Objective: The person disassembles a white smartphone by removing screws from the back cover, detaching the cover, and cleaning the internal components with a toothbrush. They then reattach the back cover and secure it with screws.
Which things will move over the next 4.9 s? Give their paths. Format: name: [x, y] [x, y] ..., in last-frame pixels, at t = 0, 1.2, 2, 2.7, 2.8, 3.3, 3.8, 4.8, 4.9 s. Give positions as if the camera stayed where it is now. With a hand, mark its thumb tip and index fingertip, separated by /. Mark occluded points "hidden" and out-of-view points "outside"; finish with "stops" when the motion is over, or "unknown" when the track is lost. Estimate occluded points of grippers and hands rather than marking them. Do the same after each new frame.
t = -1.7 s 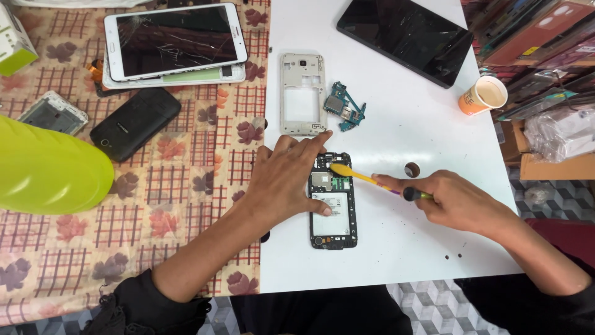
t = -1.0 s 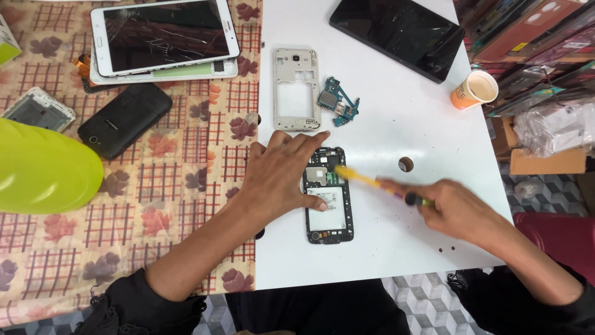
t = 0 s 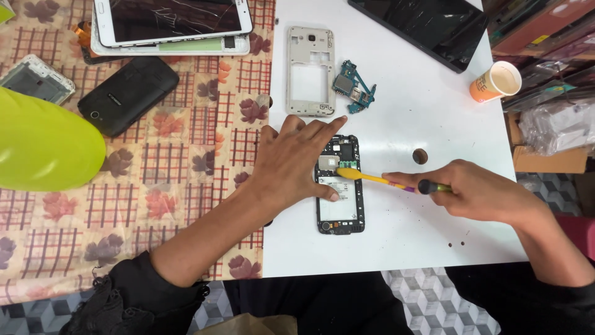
yellow and purple toothbrush: [395, 184] [406, 200] [387, 252] [392, 242] [409, 238] [402, 188] [378, 69] [345, 136] [345, 138]
black and green screwdriver: [436, 188] [444, 224] [432, 275] [435, 261] [454, 255] [444, 203] [404, 87] [387, 144] [386, 145]
teal main circuit board: [349, 84] [349, 84] [349, 84] [349, 84] [349, 84] [349, 84] [354, 77] [342, 146] [343, 148]
left hand: [333, 209]/[339, 118] [334, 209]/[341, 120] [337, 206]/[338, 133] [335, 206]/[338, 135] [338, 206]/[337, 137] [340, 205]/[340, 133] [340, 179]/[331, 121] [290, 128]/[297, 102] [291, 126]/[297, 102]
right hand: [435, 198]/[390, 183] [454, 227]/[411, 200] [435, 274]/[392, 256] [443, 261]/[409, 247] [454, 260]/[419, 245] [436, 208]/[403, 177] [369, 107]/[383, 89] [361, 168]/[372, 153] [360, 170]/[373, 156]

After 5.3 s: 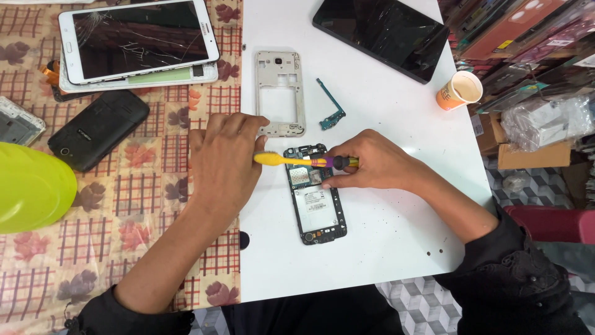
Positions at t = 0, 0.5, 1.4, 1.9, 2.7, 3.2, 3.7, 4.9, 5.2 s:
yellow and purple toothbrush: [311, 162] [345, 103] [358, 150] [320, 224] [329, 224] [332, 235] [328, 231] [338, 271] [337, 270]
black and green screwdriver: [351, 163] [372, 115] [385, 161] [353, 227] [362, 234] [362, 238] [360, 238] [367, 263] [366, 262]
thin L-shaped teal circuit board: [333, 111] [333, 111] [371, 154] [327, 232] [337, 216] [337, 216] [337, 214] [338, 221] [338, 221]
left hand: [259, 143]/[261, 126] [308, 193]/[312, 162] [305, 194]/[313, 163] [304, 195]/[312, 164] [303, 194]/[315, 164] [304, 198]/[315, 166] [304, 202]/[313, 167] [317, 236]/[327, 188] [317, 232]/[326, 188]
right hand: [327, 190]/[329, 165] [348, 128]/[353, 117] [376, 168]/[373, 152] [346, 233]/[340, 219] [334, 248]/[342, 223] [335, 247]/[336, 230] [337, 248]/[339, 227] [347, 253]/[331, 232] [346, 252]/[331, 232]

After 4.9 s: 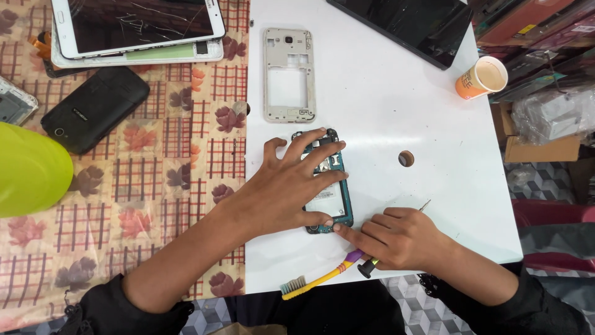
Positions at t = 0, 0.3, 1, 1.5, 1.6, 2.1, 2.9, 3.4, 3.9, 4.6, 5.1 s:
yellow and purple toothbrush: [346, 265] [346, 265] [346, 263] [346, 264] [346, 264] [389, 214] [398, 243] [405, 198] [380, 82] [386, 84] [386, 84]
black and green screwdriver: [377, 260] [376, 259] [374, 259] [374, 260] [375, 261] [422, 229] [440, 251] [447, 210] [394, 113] [397, 143] [374, 165]
white phone back frame: [289, 75] [289, 75] [289, 75] [289, 75] [289, 75] [289, 75] [289, 75] [289, 75] [289, 75] [304, 126] [335, 187]
left hand: [326, 230]/[339, 180] [327, 226]/[338, 180] [323, 225]/[340, 179] [322, 217]/[347, 181] [320, 215]/[352, 182] [325, 224]/[338, 163] [324, 230]/[337, 166] [327, 230]/[339, 166] [290, 147]/[294, 109] [307, 181]/[299, 158] [336, 224]/[313, 205]
right hand: [356, 247]/[341, 226] [356, 247]/[341, 226] [355, 240]/[340, 224] [359, 240]/[341, 225] [358, 239]/[342, 225] [417, 218]/[399, 206] [447, 254]/[403, 229] [445, 213]/[418, 190] [406, 118]/[390, 83] [405, 139]/[382, 112] [366, 167]/[351, 145]

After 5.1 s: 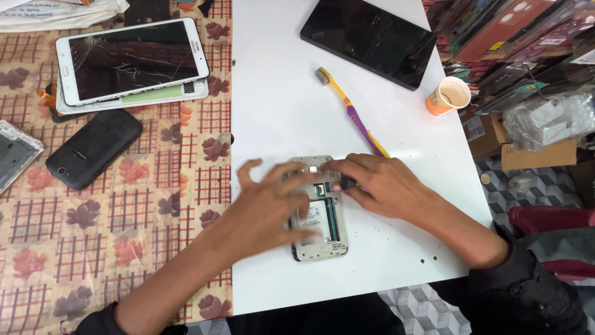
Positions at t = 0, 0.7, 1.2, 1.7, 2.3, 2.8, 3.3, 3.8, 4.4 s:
black and green screwdriver: [350, 184] [355, 185] [348, 190] [354, 192] [380, 187] [384, 187] [386, 179] [367, 193] [368, 187]
opened smartphone body: [317, 210] [317, 210] [308, 214] [312, 227] [330, 217] [332, 232] [331, 218] [304, 169] [308, 158]
white phone back frame: [317, 207] [312, 210] [308, 212] [312, 225] [330, 214] [332, 229] [331, 215] [302, 166] [307, 155]
left hand: [318, 242]/[296, 226] [294, 212]/[286, 156] [289, 216]/[278, 160] [293, 230]/[279, 173] [315, 209]/[310, 195] [322, 217]/[322, 206] [329, 215]/[328, 207] [304, 189]/[306, 180] [317, 206]/[309, 183]
right hand: [343, 187]/[327, 168] [357, 192]/[328, 175] [344, 195]/[321, 181] [342, 195]/[323, 170] [345, 199]/[341, 193] [347, 198]/[342, 193] [354, 185]/[348, 178] [336, 208]/[342, 209] [338, 198]/[335, 194]

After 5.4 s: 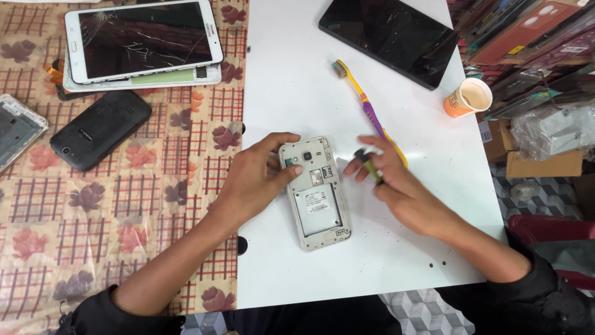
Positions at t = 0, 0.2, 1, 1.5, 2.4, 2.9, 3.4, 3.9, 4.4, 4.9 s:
black and green screwdriver: [371, 169] [402, 151] [366, 162] [374, 172] [406, 209] [404, 214] [404, 227] [374, 232] [361, 236] [362, 243]
left hand: [299, 170]/[297, 140] [302, 172]/[299, 140] [208, 155]/[212, 149] [235, 145]/[236, 141] [323, 197]/[325, 187] [328, 199]/[328, 189] [328, 200]/[331, 188] [310, 165]/[309, 154] [309, 168]/[308, 151] [204, 149]/[211, 129]
right hand: [374, 193]/[355, 151] [395, 162]/[425, 111] [358, 178]/[385, 143] [360, 187]/[395, 152] [375, 215]/[441, 208] [390, 234]/[405, 208] [416, 239]/[389, 229] [362, 243]/[390, 223] [362, 248]/[377, 235] [350, 253]/[366, 228]

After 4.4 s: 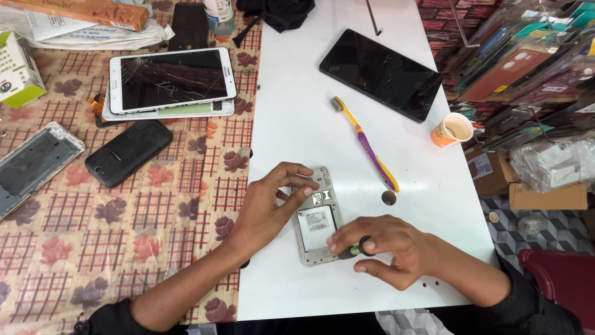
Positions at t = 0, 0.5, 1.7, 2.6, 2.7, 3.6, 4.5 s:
black and green screwdriver: [354, 250] [356, 257] [350, 253] [354, 251] [352, 253] [351, 258] [384, 244]
left hand: [310, 190]/[309, 175] [219, 173]/[226, 156] [265, 173]/[260, 172] [276, 190]/[287, 176] [276, 193]/[287, 177] [284, 200]/[299, 184] [324, 239]/[340, 181]
right hand: [357, 264]/[366, 245] [346, 269]/[357, 241] [352, 265]/[359, 246] [342, 269]/[353, 236] [360, 268]/[361, 250] [338, 265]/[349, 253] [359, 252]/[398, 239]

